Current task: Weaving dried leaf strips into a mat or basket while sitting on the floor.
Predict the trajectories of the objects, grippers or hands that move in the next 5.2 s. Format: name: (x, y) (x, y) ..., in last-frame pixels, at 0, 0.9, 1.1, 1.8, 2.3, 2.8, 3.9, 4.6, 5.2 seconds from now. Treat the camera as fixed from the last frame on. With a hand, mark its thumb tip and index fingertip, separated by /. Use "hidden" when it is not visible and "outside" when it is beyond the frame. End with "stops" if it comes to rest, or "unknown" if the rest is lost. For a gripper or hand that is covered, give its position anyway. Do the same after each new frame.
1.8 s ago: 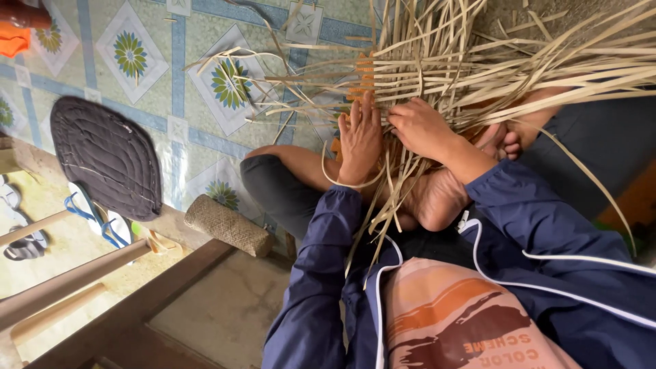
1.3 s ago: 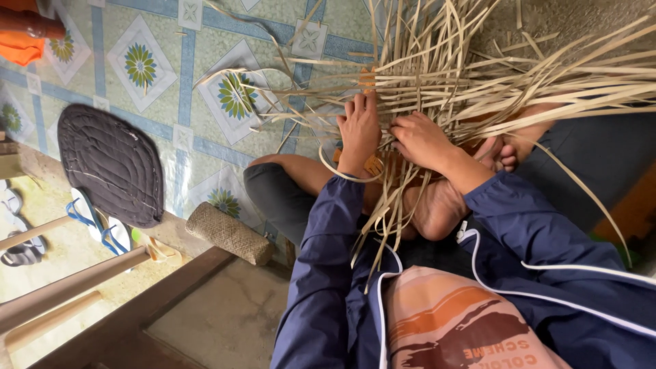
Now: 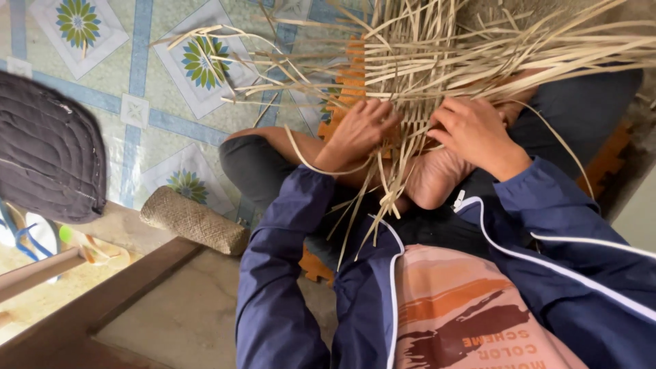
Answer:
partly woven leaf-strip mat: (412, 103) (421, 82) (417, 81) (416, 74) (409, 73) (405, 78) (407, 79) (390, 77) (403, 82)
left hand: (383, 132)/(397, 116) (402, 90)/(395, 104) (409, 106)/(406, 100) (412, 89)/(409, 85) (397, 88)/(393, 80) (401, 100)/(389, 104) (398, 113)/(393, 87) (378, 104)/(367, 98) (380, 101)/(359, 100)
right hand: (436, 137)/(437, 124) (444, 110)/(450, 99) (443, 107)/(454, 100) (428, 96)/(432, 86) (409, 92)/(419, 91) (419, 95)/(408, 89) (409, 89)/(404, 75) (410, 103)/(417, 82) (437, 63)/(440, 53)

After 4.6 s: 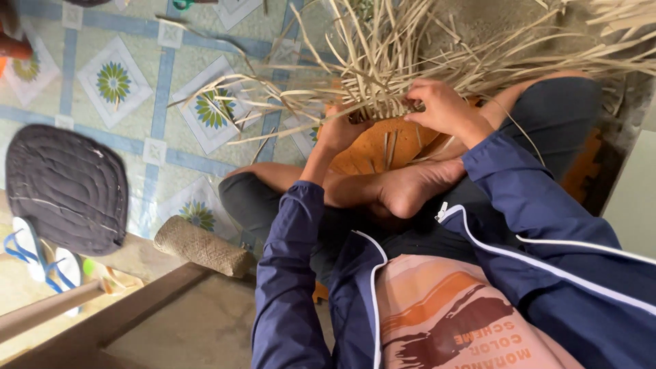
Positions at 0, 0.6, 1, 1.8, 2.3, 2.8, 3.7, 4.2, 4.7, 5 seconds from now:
partly woven leaf-strip mat: (384, 100) (394, 103) (389, 99) (393, 93) (397, 109) (394, 130) (389, 107) (390, 119) (393, 125) (396, 126)
left hand: (375, 124)/(365, 120) (375, 120)/(357, 121) (373, 108)/(367, 106) (378, 104)/(370, 100) (387, 138)/(383, 133) (377, 144)/(385, 135) (344, 109)/(353, 100) (355, 130)/(360, 129) (411, 108)/(380, 92) (390, 103)/(377, 80)
right hand: (404, 123)/(409, 104) (423, 85)/(425, 77) (429, 96)/(427, 80) (424, 103)/(430, 84) (426, 99)/(426, 82) (420, 158)/(405, 154) (420, 107)/(423, 98) (421, 131)/(429, 115) (409, 130)/(409, 121) (418, 127)/(410, 113)

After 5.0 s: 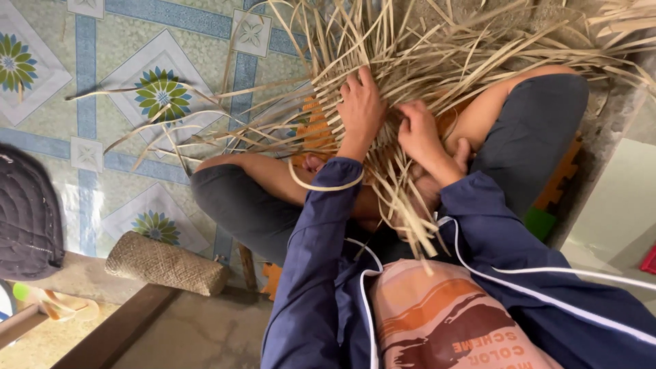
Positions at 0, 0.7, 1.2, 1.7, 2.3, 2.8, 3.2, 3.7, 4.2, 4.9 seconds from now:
partly woven leaf-strip mat: (383, 123) (381, 117) (387, 125) (382, 132) (374, 132) (381, 129) (380, 129) (366, 139) (378, 133) (387, 133)
left hand: (376, 98)/(363, 73) (371, 94)/(363, 89) (374, 115)/(368, 108) (336, 117)/(328, 107) (318, 114)/(317, 107) (342, 109)/(343, 90) (340, 104)/(343, 92) (337, 91)/(336, 85) (333, 111)/(339, 87) (353, 99)/(362, 86)
right hand: (405, 123)/(397, 109) (400, 100)/(398, 88) (402, 93)/(398, 93) (405, 98)/(418, 95) (404, 93)/(415, 88) (403, 97)/(400, 75) (407, 93)/(403, 79) (342, 136)/(327, 100) (407, 78)/(403, 63) (403, 85)/(403, 77)

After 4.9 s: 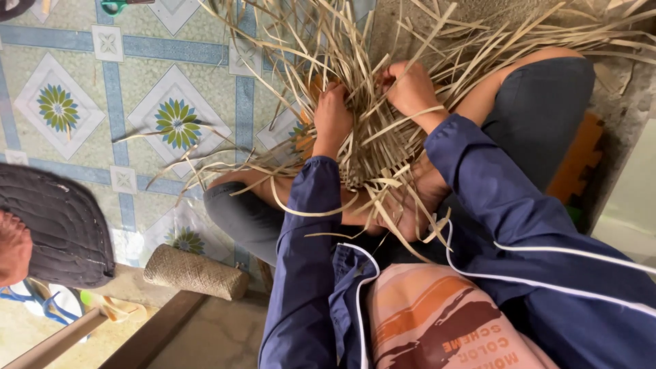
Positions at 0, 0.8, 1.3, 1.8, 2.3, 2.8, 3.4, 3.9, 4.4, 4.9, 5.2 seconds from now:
partly woven leaf-strip mat: (377, 138) (371, 136) (369, 142) (359, 133) (368, 140) (367, 141) (361, 139) (373, 137) (374, 136) (360, 139) (354, 139)
left hand: (339, 109)/(347, 96) (363, 86)/(370, 70) (358, 97)/(362, 76) (351, 169)/(362, 151) (322, 125)/(321, 116) (320, 124)/(323, 113) (335, 122)/(337, 111) (344, 108)/(344, 101) (344, 115)/(337, 101) (324, 124)/(322, 111) (317, 122)/(317, 118)
right hand: (386, 90)/(385, 82) (376, 107)/(385, 99) (380, 98)/(371, 81) (374, 84)/(374, 81) (372, 99)/(382, 110) (431, 138)/(437, 135) (373, 190)/(354, 183) (374, 97)/(365, 82) (371, 102)/(363, 86) (356, 111)/(349, 97) (353, 105)/(349, 99)

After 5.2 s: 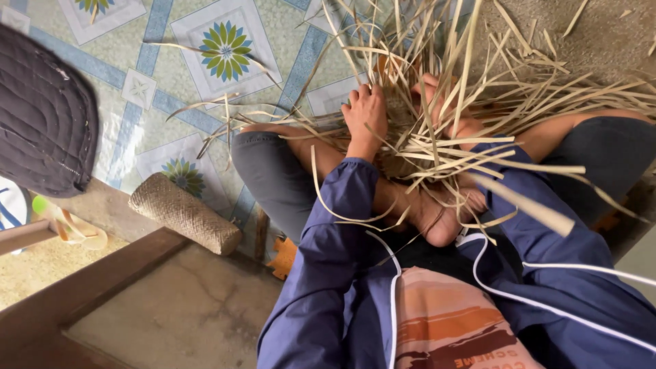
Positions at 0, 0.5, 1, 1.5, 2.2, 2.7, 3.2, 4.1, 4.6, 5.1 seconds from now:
partly woven leaf-strip mat: (405, 133) (410, 135) (421, 138) (408, 132) (403, 134) (407, 134) (407, 138) (433, 140) (417, 105) (413, 105)
left hand: (377, 102)/(378, 98) (381, 99)/(388, 98) (405, 126)/(408, 118) (376, 122)/(372, 108) (371, 118)/(369, 110) (367, 108)/(365, 97) (371, 105)/(368, 106) (432, 134)/(433, 121) (410, 171)/(417, 167) (392, 125)/(389, 113)
right hand: (417, 99)/(415, 92) (421, 102)/(413, 93) (423, 100)/(408, 90) (397, 124)/(388, 101) (474, 155)/(461, 129) (403, 148)/(388, 122) (407, 151)/(394, 126) (455, 146)/(459, 134) (452, 130)/(458, 117) (419, 114)/(415, 108)

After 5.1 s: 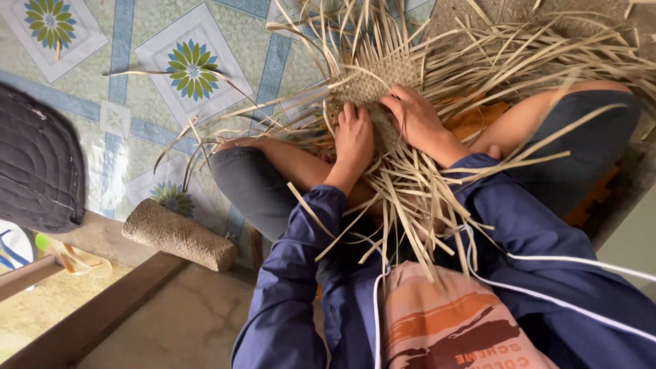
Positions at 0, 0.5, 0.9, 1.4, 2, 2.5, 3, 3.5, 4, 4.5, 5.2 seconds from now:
left hand: (365, 124)/(360, 112) (370, 125)/(363, 101) (370, 121)/(364, 98) (384, 144)/(373, 122) (386, 160)/(391, 154) (332, 108)/(323, 103) (338, 115)/(335, 104) (340, 106)/(325, 94) (398, 130)/(410, 116) (393, 106)/(411, 88) (421, 87)/(424, 83)
right hand: (388, 109)/(383, 104) (384, 113)/(373, 100) (384, 114)/(375, 101) (379, 121)/(375, 88) (388, 120)/(380, 96) (358, 119)/(362, 110) (361, 121)/(366, 110) (447, 87)/(444, 83) (435, 103)/(432, 101) (430, 119)/(429, 112) (443, 106)/(443, 104)

